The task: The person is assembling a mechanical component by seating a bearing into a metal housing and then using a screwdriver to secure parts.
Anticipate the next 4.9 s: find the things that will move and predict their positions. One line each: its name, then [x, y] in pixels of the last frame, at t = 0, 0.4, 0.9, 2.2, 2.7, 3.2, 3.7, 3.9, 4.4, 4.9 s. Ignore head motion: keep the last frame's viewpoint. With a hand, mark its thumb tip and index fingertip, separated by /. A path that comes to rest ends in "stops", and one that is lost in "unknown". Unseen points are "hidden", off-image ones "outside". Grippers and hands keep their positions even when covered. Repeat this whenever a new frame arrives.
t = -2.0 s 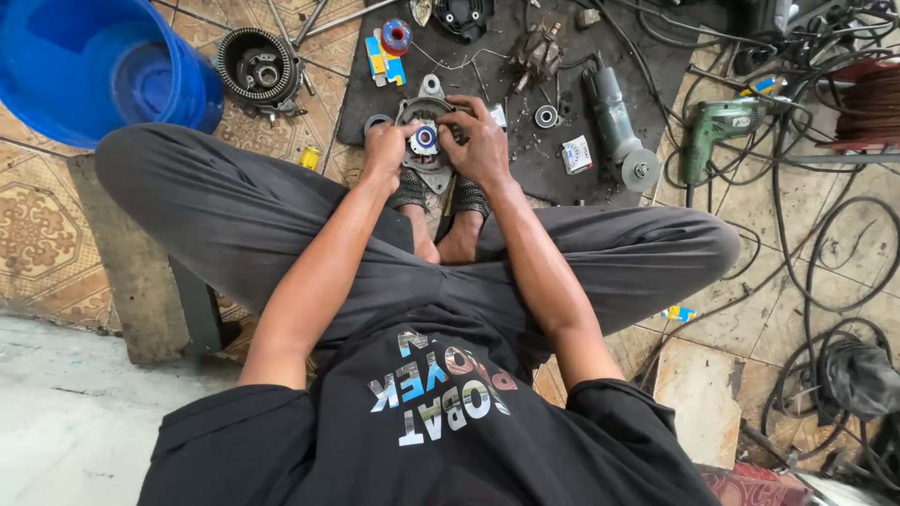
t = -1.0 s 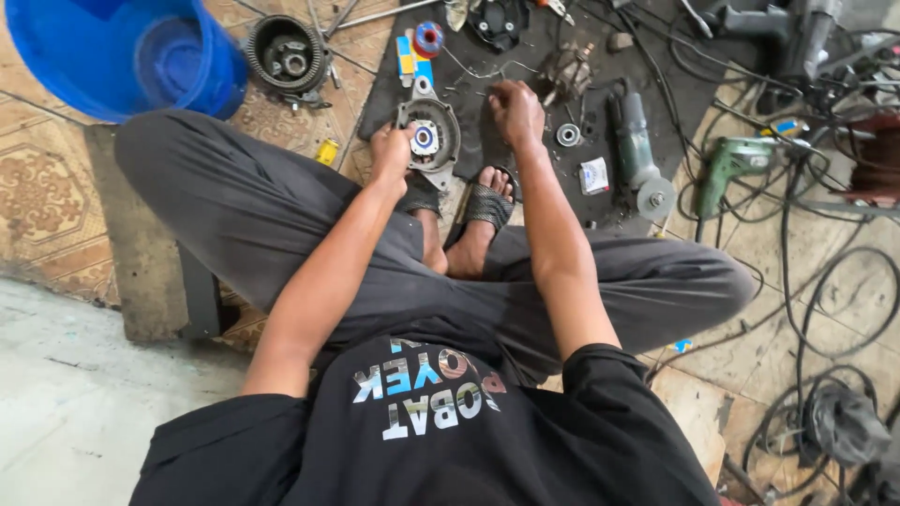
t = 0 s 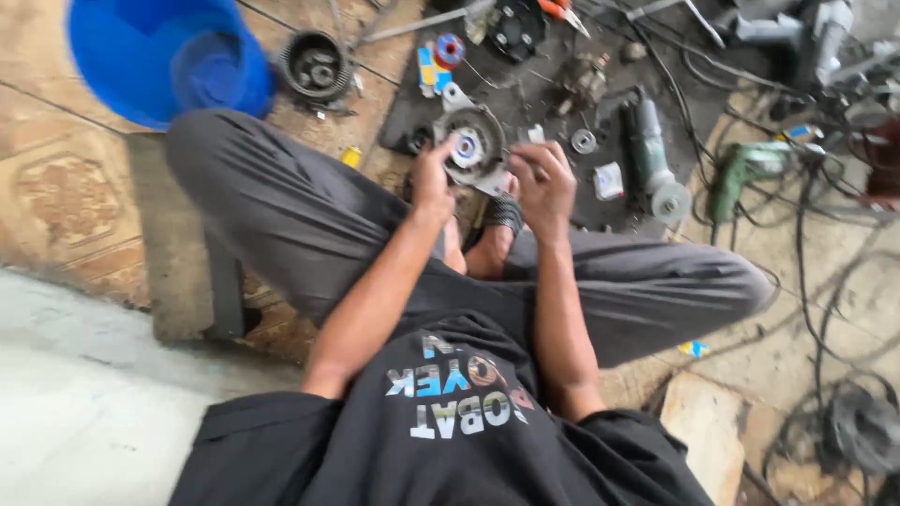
left hand: [455, 137]/[448, 131] [456, 141]/[448, 127] [463, 143]/[453, 121] [466, 146]/[460, 120] [469, 148]/[466, 133] [473, 146]/[467, 126] [474, 145]/[469, 124] [477, 147]/[470, 127] [475, 146]/[469, 126] [465, 145]/[461, 133]
right hand: [509, 157]/[509, 150] [483, 158]/[477, 154] [476, 163]/[474, 158] [467, 162]/[469, 156] [465, 164]/[476, 157] [466, 169]/[477, 157] [469, 167]/[475, 158] [469, 162]/[476, 160] [467, 170]/[475, 158] [468, 170]/[472, 161]

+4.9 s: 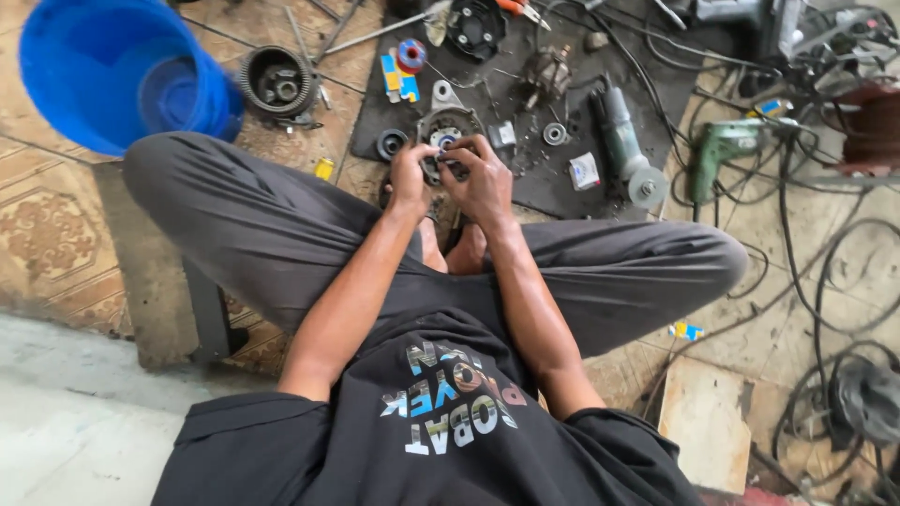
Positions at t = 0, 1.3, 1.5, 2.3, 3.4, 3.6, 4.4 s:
right hand: [439, 171]/[443, 161] [437, 162]/[447, 159] [438, 167]/[443, 159] [436, 161]/[442, 155] [436, 170]/[440, 152] [440, 169]/[439, 159] [447, 147]/[451, 155]

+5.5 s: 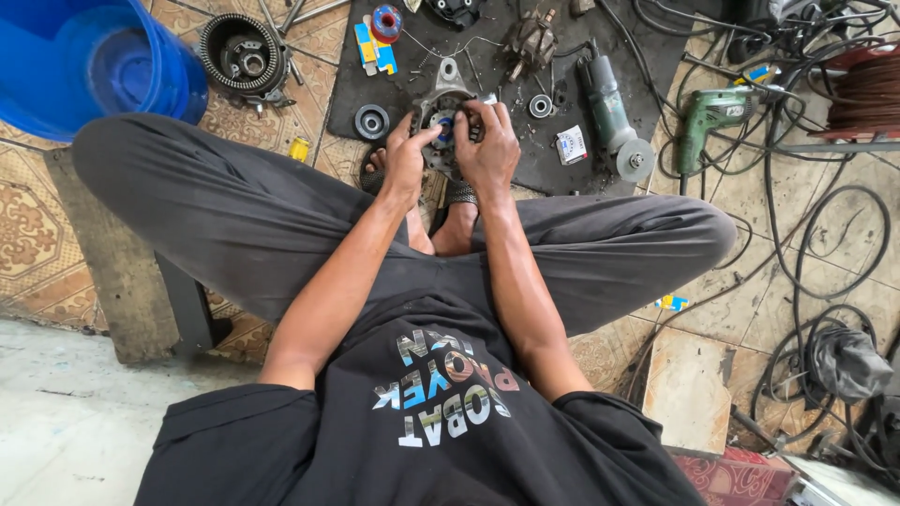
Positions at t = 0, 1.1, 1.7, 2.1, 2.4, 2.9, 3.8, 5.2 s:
gray metal alternator housing with bearing: [446, 125] [446, 142] [445, 140] [443, 136] [445, 134] [442, 132] [433, 144] [438, 125]
left hand: [442, 129]/[430, 105] [443, 135]/[429, 134] [451, 134]/[436, 130] [451, 131]/[436, 129] [451, 131]/[435, 125] [453, 128]/[427, 120] [423, 145]/[421, 152] [432, 105]/[425, 102]
right hand: [458, 115]/[464, 108] [451, 137]/[456, 136] [449, 135]/[457, 139] [448, 133]/[455, 133] [449, 136]/[456, 131] [447, 125]/[459, 128] [435, 75]/[432, 72] [436, 126]/[431, 116]

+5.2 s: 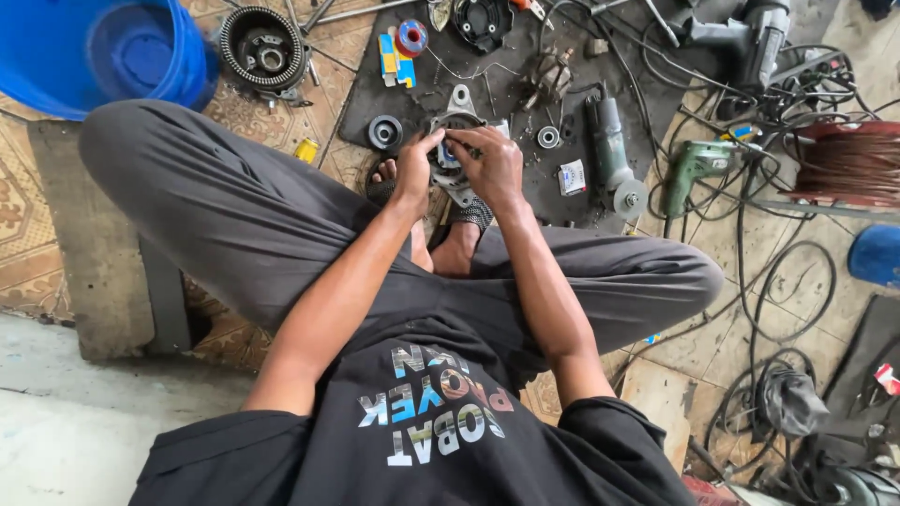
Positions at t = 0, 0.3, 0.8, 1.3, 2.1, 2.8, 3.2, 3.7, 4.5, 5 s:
left hand: [453, 127]/[442, 121] [455, 129]/[445, 121] [450, 129]/[445, 124] [451, 128]/[439, 125] [444, 128]/[435, 125] [447, 128]/[441, 124] [450, 129]/[444, 124] [445, 125]/[442, 123] [430, 129]/[444, 135] [432, 132]/[449, 133]

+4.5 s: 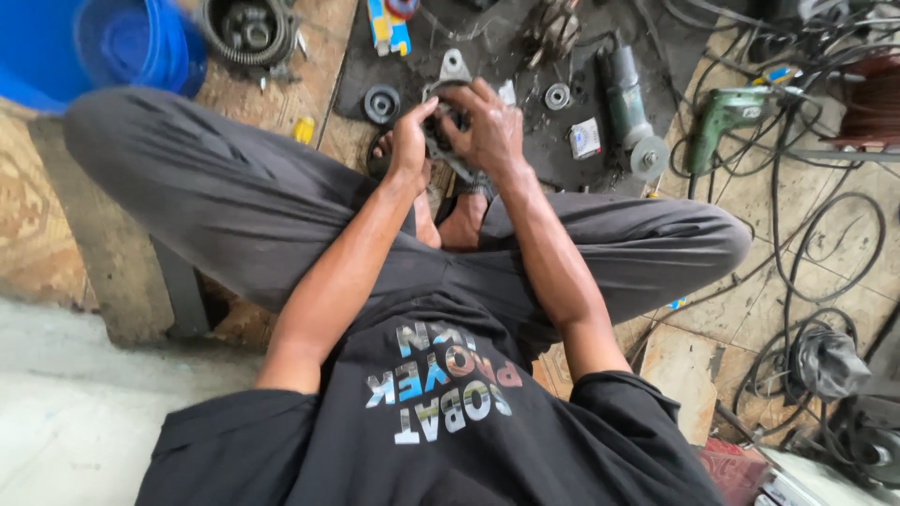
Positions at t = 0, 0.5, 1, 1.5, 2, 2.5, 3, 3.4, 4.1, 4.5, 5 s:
left hand: [427, 101]/[443, 106] [429, 104]/[448, 103] [429, 105]/[447, 105] [441, 97]/[417, 121] [427, 111]/[441, 120] [445, 110]/[424, 111] [444, 109]/[425, 109] [446, 110]/[424, 109] [434, 99]/[421, 102] [445, 100]/[426, 101] [444, 100]/[421, 105]
right hand: [447, 119]/[445, 94] [443, 119]/[447, 105] [445, 122]/[447, 106] [435, 126]/[445, 121] [437, 128]/[446, 118] [441, 116]/[451, 123] [439, 128]/[446, 118] stops

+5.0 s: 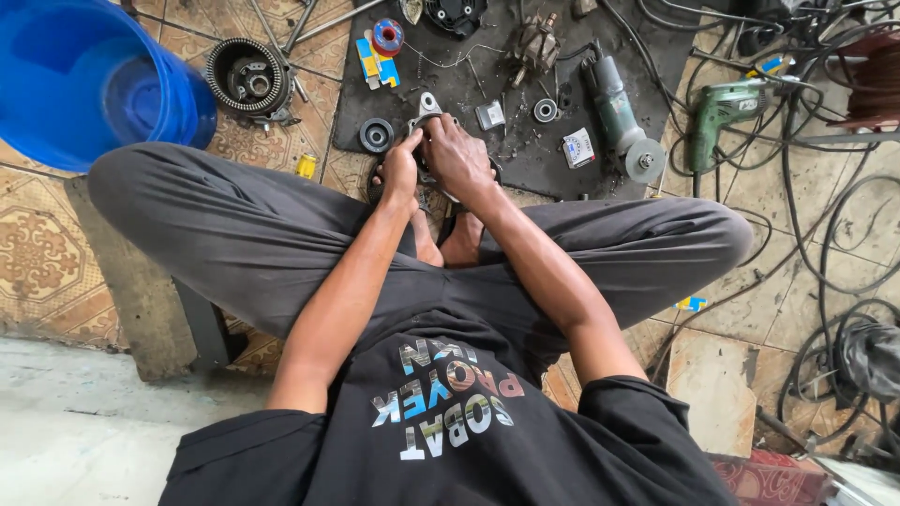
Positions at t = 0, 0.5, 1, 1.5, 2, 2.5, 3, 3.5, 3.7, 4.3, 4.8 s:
gray metal alternator housing with bearing: [432, 145] [428, 161] [429, 154] [444, 133] [442, 136] [444, 134] [440, 134] [439, 135] [441, 137] [485, 157] [493, 168]
left hand: [432, 125]/[415, 131] [414, 144]/[417, 155] [412, 142]/[418, 140] [427, 121]/[421, 113] [423, 125]/[417, 115] [434, 121]/[424, 104] [423, 120]/[411, 108] [425, 127]/[417, 117] [422, 130]/[419, 124] [463, 141]/[470, 133] [477, 152]/[482, 139]
right hand: [421, 137]/[436, 138] [427, 95]/[417, 82] [447, 77]/[444, 68] [469, 153]/[476, 139] [466, 154]/[469, 143] [458, 153]/[460, 146] [456, 154]/[462, 147] [457, 154]/[466, 149] [458, 162]/[465, 147] [508, 183]/[516, 175] [511, 195]/[527, 190]

